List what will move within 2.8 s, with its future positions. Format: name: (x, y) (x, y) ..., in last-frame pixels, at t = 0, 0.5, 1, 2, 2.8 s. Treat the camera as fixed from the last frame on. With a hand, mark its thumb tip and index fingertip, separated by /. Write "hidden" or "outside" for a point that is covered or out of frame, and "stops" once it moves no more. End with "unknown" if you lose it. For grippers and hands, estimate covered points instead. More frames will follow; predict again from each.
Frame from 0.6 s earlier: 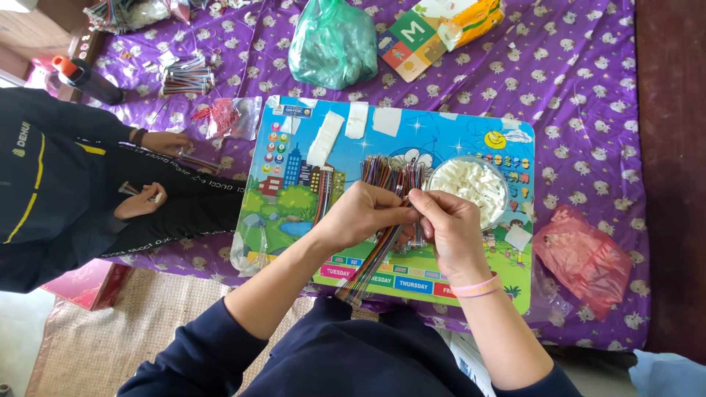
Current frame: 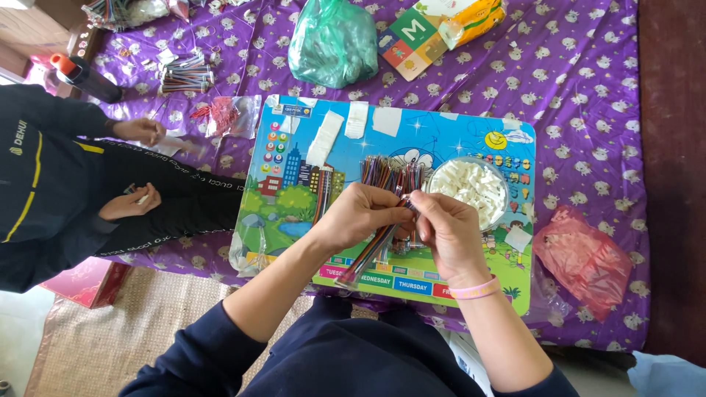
multicolored wire bundle with white connector: (374, 247) (371, 252) (359, 238) (357, 244) (353, 240)
left hand: (408, 214)/(409, 220) (407, 219)/(406, 226) (397, 208)/(399, 213) (397, 231)/(400, 235) (395, 239)/(392, 248)
right hand: (419, 194)/(412, 205) (409, 196)/(400, 203) (419, 220)/(408, 195) (405, 233)/(398, 223) (415, 236)/(409, 225)

